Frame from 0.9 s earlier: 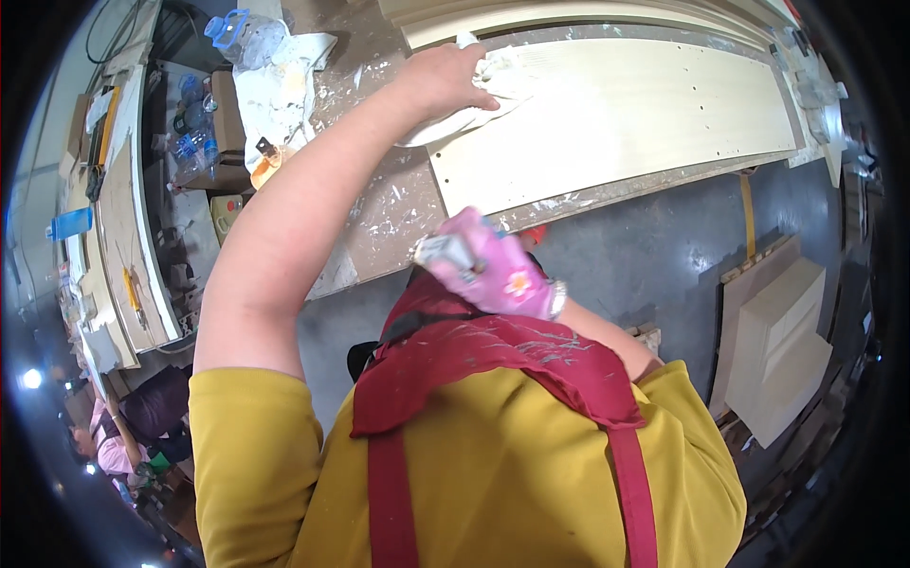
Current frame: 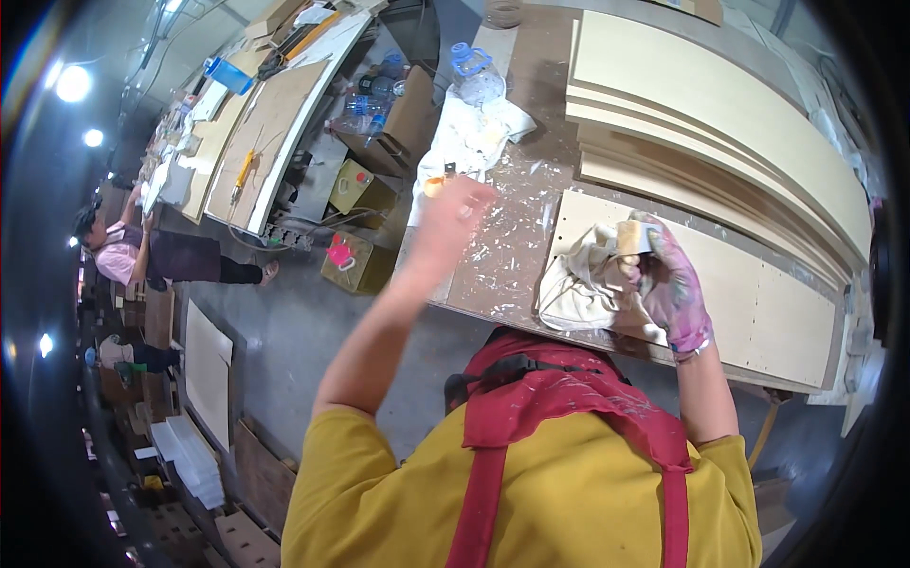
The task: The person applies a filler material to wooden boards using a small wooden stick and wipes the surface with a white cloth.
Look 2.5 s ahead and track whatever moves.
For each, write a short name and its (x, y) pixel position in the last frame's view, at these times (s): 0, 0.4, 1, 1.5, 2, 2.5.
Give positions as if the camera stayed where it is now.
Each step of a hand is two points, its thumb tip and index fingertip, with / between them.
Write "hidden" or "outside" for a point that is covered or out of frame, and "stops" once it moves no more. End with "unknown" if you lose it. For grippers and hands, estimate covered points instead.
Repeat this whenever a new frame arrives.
flat metal filler scraper: (638, 237) (525, 192) (451, 173) (470, 164) (468, 167) (485, 161)
small filler stick: (449, 170) (435, 168) (415, 164) (419, 174) hidden hidden
left hand: (493, 207)/(491, 195) (452, 167)/(449, 163) (403, 155)/(403, 158) (407, 167)/(404, 168) (422, 166)/(416, 165) (416, 169)/(412, 168)
right hand: (654, 232)/(637, 215) (530, 189)/(532, 177) (452, 179)/(465, 159) (471, 168)/(477, 154) (472, 171)/(476, 158) (491, 159)/(492, 149)

